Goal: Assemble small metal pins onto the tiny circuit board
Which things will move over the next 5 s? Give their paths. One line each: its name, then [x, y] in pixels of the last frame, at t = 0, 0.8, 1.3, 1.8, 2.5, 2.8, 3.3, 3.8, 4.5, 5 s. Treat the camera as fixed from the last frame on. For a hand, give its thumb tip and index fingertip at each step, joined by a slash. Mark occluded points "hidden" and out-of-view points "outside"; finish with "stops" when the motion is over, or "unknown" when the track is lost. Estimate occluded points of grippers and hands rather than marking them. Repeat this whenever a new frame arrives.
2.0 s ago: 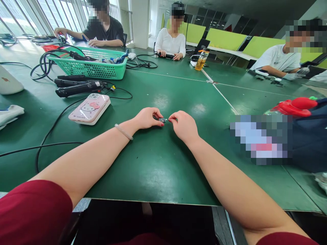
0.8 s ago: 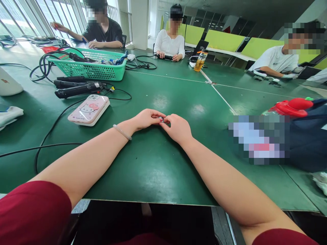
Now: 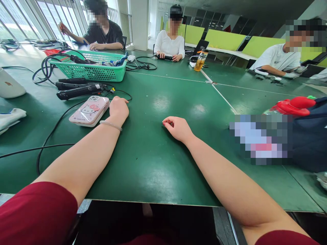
left hand: [125, 105]/[128, 104] [134, 106]/[136, 106] [157, 114]/[158, 112] [163, 116]/[162, 114] [159, 117]/[161, 117] [162, 119]/[163, 118] [158, 115]/[161, 114] [157, 116]/[160, 111] [159, 119]/[162, 114] [161, 122]/[163, 116]
right hand: [165, 124]/[163, 125] [165, 124]/[164, 125] [167, 124]/[164, 123] [161, 126]/[160, 123] [165, 126]/[163, 125] [165, 127]/[165, 129] [166, 125]/[164, 128] [160, 128]/[157, 129] [168, 120]/[163, 117] [165, 120]/[164, 121]

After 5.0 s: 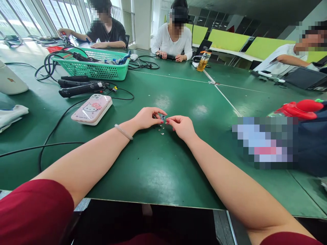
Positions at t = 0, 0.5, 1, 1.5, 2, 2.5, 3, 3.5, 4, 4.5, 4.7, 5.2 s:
left hand: [162, 122]/[165, 116] [166, 124]/[169, 117] [167, 122]/[169, 115] [166, 122]/[169, 115] [166, 123]/[168, 118] [165, 123]/[170, 114] [165, 122]/[170, 115] [167, 121]/[171, 115] [165, 118]/[171, 113] [165, 118]/[172, 112] stops

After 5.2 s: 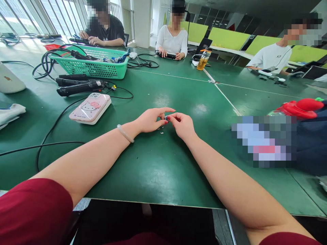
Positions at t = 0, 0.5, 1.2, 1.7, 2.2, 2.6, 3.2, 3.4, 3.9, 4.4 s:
tiny circuit board: [166, 118] [166, 119] [166, 119] [165, 120] [166, 119] [165, 118] [156, 109] stops
left hand: [166, 122]/[174, 111] [165, 122]/[174, 111] [165, 122]/[174, 111] [163, 121]/[174, 111] [165, 122]/[174, 108] [164, 122]/[172, 114] [158, 112]/[162, 109] [158, 113]/[161, 112] [157, 114]/[163, 110] [158, 114]/[163, 109]
right hand: [168, 116]/[167, 120] [168, 118]/[166, 120] [166, 119]/[167, 122] [166, 119]/[167, 121] [167, 118]/[166, 121] [167, 119]/[165, 120] [166, 129]/[162, 127] [163, 133]/[162, 129] [160, 131]/[160, 130] [160, 130]/[159, 130]

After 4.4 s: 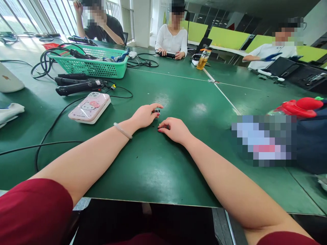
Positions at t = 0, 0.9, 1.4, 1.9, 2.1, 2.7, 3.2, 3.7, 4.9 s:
tiny circuit board: [157, 110] [154, 106] [154, 118] [159, 120] [161, 121] [159, 121] [160, 121] [159, 119] [156, 113]
left hand: [158, 113]/[163, 108] [154, 107]/[157, 105] [154, 117]/[157, 115] [160, 124]/[161, 119] [164, 126]/[163, 120] [164, 126]/[164, 120] [164, 126]/[163, 120] [164, 125]/[164, 118] [158, 117]/[157, 111]
right hand: [160, 130]/[159, 130] [162, 127]/[162, 130] [164, 124]/[164, 127] [166, 120]/[164, 123] [166, 121]/[164, 123] [163, 121]/[163, 123] [163, 122]/[163, 124] [163, 121]/[163, 120] [160, 128]/[160, 129]

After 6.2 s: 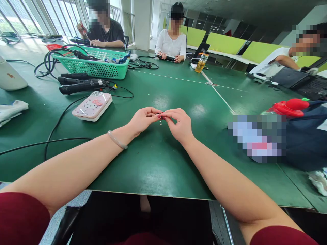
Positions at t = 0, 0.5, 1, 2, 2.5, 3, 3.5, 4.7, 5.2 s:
left hand: [165, 116]/[162, 114] [160, 113]/[161, 113] [160, 114]/[159, 113] [161, 119]/[159, 116] [162, 121]/[159, 117] [162, 123]/[159, 118] [162, 123]/[159, 118] [162, 122]/[160, 119] [126, 106]/[128, 103]
right hand: [164, 116]/[160, 116] [163, 118]/[156, 114] [169, 115]/[161, 109] [163, 124]/[162, 128] [165, 125]/[164, 127] [162, 125]/[161, 128] [162, 125]/[162, 128] [165, 118]/[161, 119] [165, 118]/[161, 118]

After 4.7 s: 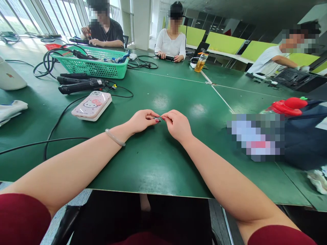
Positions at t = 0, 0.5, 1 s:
left hand: [162, 122]/[159, 118] [125, 106]/[127, 103] unknown

